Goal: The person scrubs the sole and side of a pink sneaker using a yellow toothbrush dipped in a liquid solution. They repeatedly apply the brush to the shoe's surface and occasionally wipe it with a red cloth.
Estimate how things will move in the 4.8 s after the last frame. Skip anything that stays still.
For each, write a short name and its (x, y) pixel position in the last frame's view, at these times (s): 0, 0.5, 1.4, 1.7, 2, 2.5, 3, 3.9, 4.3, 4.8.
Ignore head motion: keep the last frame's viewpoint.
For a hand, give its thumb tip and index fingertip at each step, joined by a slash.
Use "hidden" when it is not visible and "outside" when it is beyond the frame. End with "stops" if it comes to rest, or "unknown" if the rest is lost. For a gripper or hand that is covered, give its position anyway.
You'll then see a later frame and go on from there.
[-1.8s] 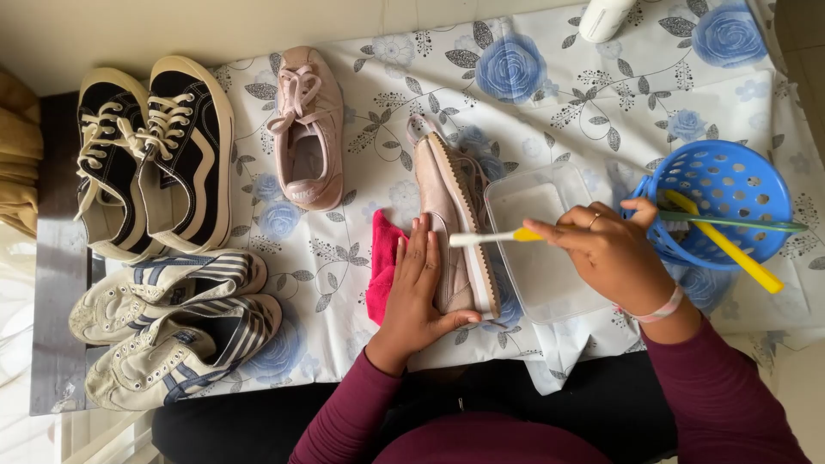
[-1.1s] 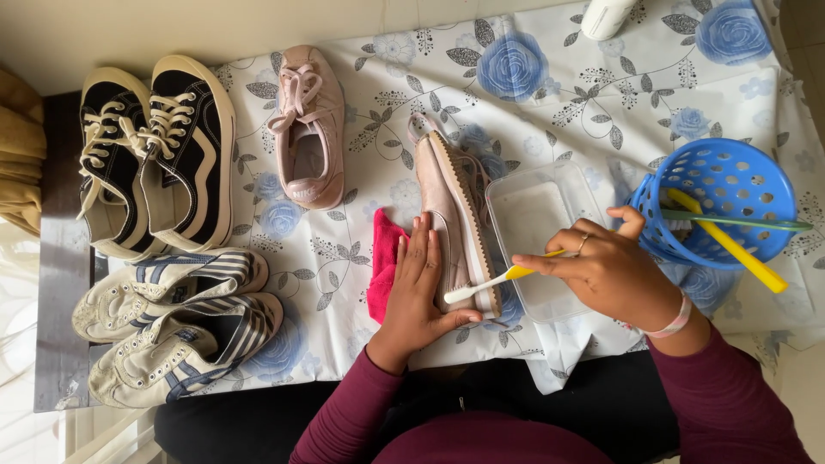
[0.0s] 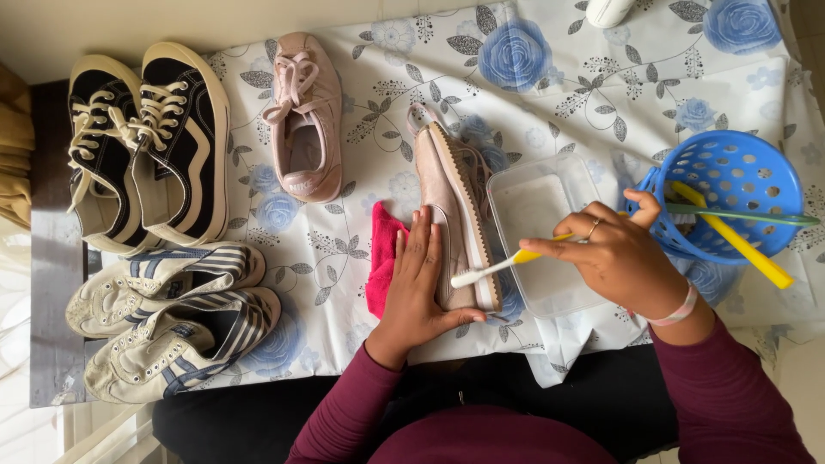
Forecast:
white and yellow toothbrush: (536, 251) (549, 221) (563, 211) (612, 229) (601, 245) (589, 255) stops
red cloth: (382, 258) (382, 258) (382, 258) (382, 258) (405, 261) (399, 269) (450, 226) (430, 245) (433, 249) (413, 256)
left hand: (485, 321)/(438, 226) (486, 320)/(438, 226) (484, 315)/(438, 225) (448, 309)/(398, 239) (420, 325)/(405, 264) (394, 297)/(390, 290) (482, 250)/(460, 217) (475, 281)/(462, 264) (472, 291)/(469, 269) (450, 295)/(423, 284)
right hand: (590, 231)/(524, 246) (597, 209)/(533, 213) (578, 220)/(550, 202) (639, 237)/(609, 220) (616, 242)/(594, 243) (580, 268)/(582, 225) (557, 279)/(555, 231) (494, 314)/(494, 278) (495, 313)/(485, 276) (500, 303)/(498, 280)

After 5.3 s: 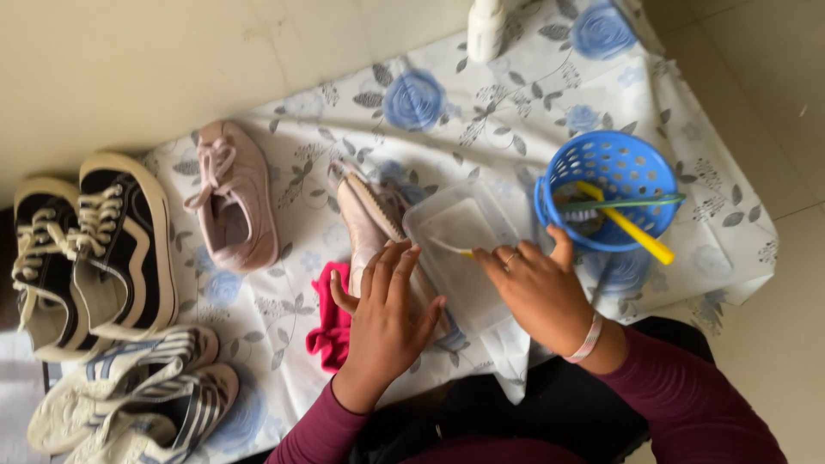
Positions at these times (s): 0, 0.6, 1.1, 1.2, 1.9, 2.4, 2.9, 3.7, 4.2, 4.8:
pink sneaker: (376, 238) (391, 254) (395, 257) (394, 261) (392, 259) (392, 260) (392, 261) (388, 257) (381, 233) (381, 233)
white and yellow toothbrush: (477, 255) (493, 260) (482, 270) (488, 264) (481, 261) (473, 257) (478, 286) (487, 280) (663, 193) (654, 161)
left hand: (442, 294)/(417, 248) (460, 304)/(421, 217) (460, 302)/(420, 213) (462, 305)/(420, 214) (460, 302)/(419, 213) (461, 300)/(418, 214) (460, 299)/(418, 215) (461, 299)/(414, 209) (501, 252)/(480, 164) (591, 245)/(585, 144)
right hand: (499, 271)/(482, 253) (525, 279)/(491, 259) (514, 298)/(481, 267) (526, 288)/(487, 254) (516, 310)/(483, 269) (513, 315)/(471, 284) (511, 328)/(459, 312) (524, 319)/(466, 304) (713, 233)/(699, 192) (676, 153)/(645, 126)

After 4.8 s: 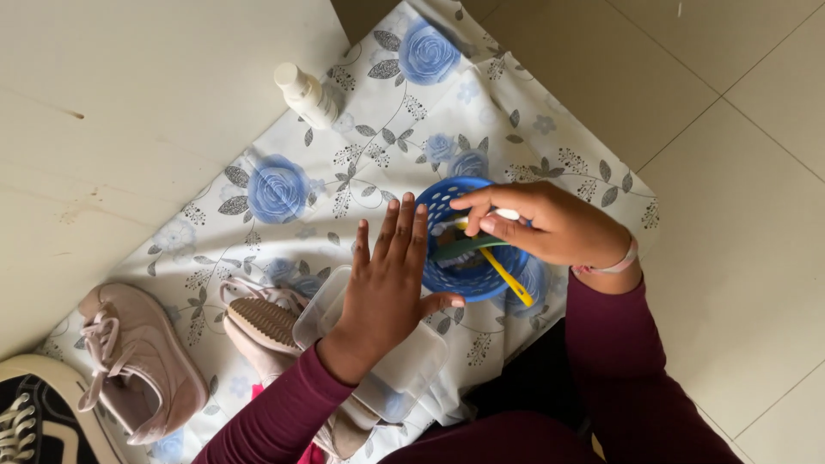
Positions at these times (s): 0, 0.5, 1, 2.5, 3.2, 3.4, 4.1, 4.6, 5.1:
white and yellow toothbrush: (480, 219) (501, 208) (495, 204) stops
yellow toothbrush: (499, 268) (499, 268) (485, 239) (416, 341) (380, 333) (373, 355) (402, 333) (411, 344) (390, 327)
left hand: (466, 303)/(422, 209) (477, 300)/(430, 209) (477, 297)/(427, 207) (383, 381)/(303, 321) (407, 405)/(312, 347) stops
right hand: (484, 219)/(451, 198) (516, 255)/(516, 217) (523, 279)/(487, 249) (431, 366)/(434, 358) (403, 352)/(372, 340) (399, 372)/(364, 362) (423, 353)/(393, 338) (428, 357)/(409, 351) (406, 349)/(387, 336)

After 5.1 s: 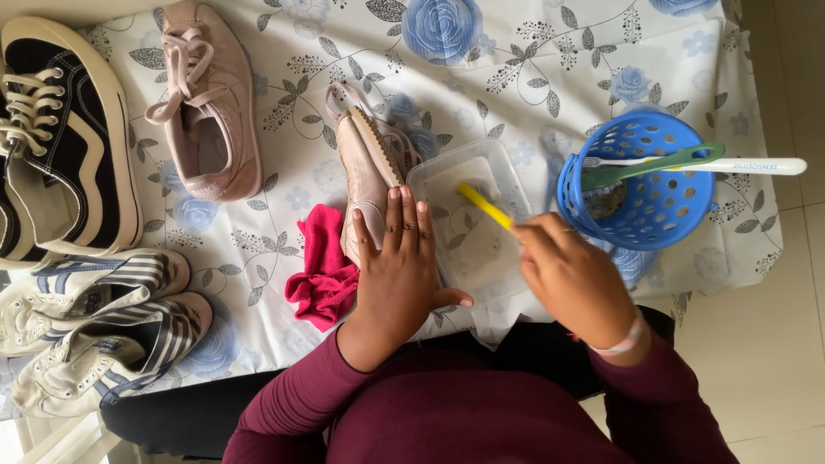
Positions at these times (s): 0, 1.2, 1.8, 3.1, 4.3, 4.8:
yellow toothbrush: (509, 224) (488, 237) (505, 253) (521, 221) (516, 227) (506, 234)
right hand: (527, 251)/(517, 229) (512, 256)/(498, 241) (535, 264)/(518, 261) (540, 243)/(526, 225) (532, 246)/(518, 220) (523, 262)/(508, 241)

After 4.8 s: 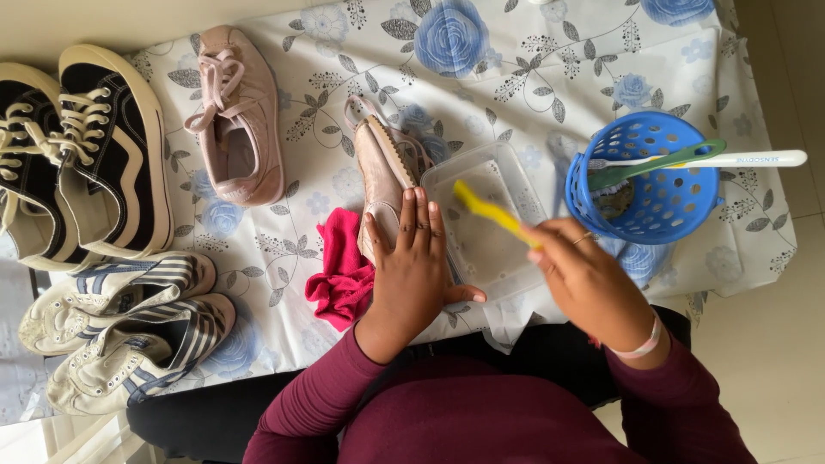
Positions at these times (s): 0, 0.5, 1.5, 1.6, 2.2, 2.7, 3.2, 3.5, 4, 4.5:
pink sneaker: (391, 193) (391, 193) (399, 212) (397, 211) (393, 210) (396, 210) (395, 212) (395, 212) (383, 234) (380, 237)
yellow toothbrush: (518, 229) (520, 228) (509, 241) (496, 260) (469, 274) (445, 258) (432, 234) (435, 243) (413, 247) (411, 240)
left hand: (485, 304)/(433, 207) (472, 313)/(413, 213) (440, 324)/(404, 228) (437, 324)/(398, 229) (447, 313)/(394, 228) (455, 307)/(399, 218) (382, 277)/(408, 230) (387, 251)/(405, 212) (373, 274)/(389, 237) (421, 274)/(365, 202)
right hand: (535, 256)/(520, 236) (545, 261)/(528, 229) (532, 271)/(519, 236) (520, 285)/(504, 256) (499, 308)/(485, 283) (487, 292)/(456, 264) (484, 282)/(436, 241) (474, 298)/(442, 256) (451, 299)/(417, 260) (452, 294)/(415, 251)

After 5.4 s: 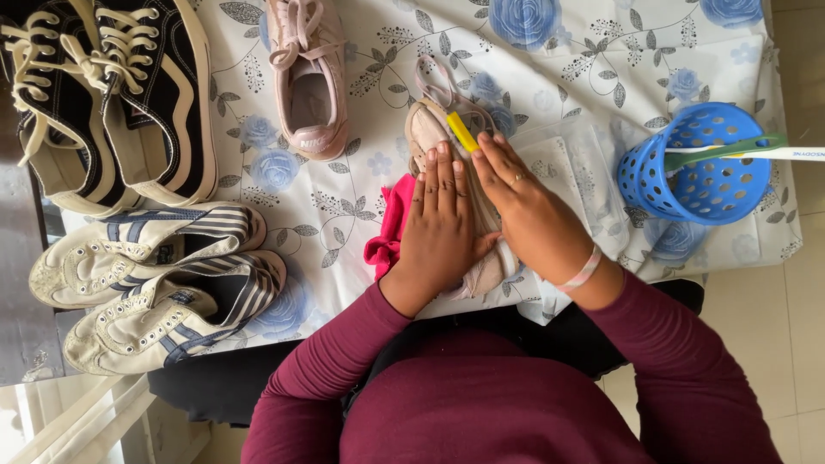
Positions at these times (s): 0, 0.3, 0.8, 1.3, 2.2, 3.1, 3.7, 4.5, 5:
yellow toothbrush: (470, 144) (450, 118) (484, 172) (443, 110) (457, 121) (478, 155) (438, 103) (475, 140) (494, 191)
right hand: (498, 200)/(473, 154) (490, 166)/(457, 128) (515, 216)/(487, 184) (483, 151)/(449, 122) (497, 162)/(462, 133) (514, 192)/(482, 165) (481, 144)/(445, 110) (508, 189)/(477, 143) (527, 234)/(501, 199)

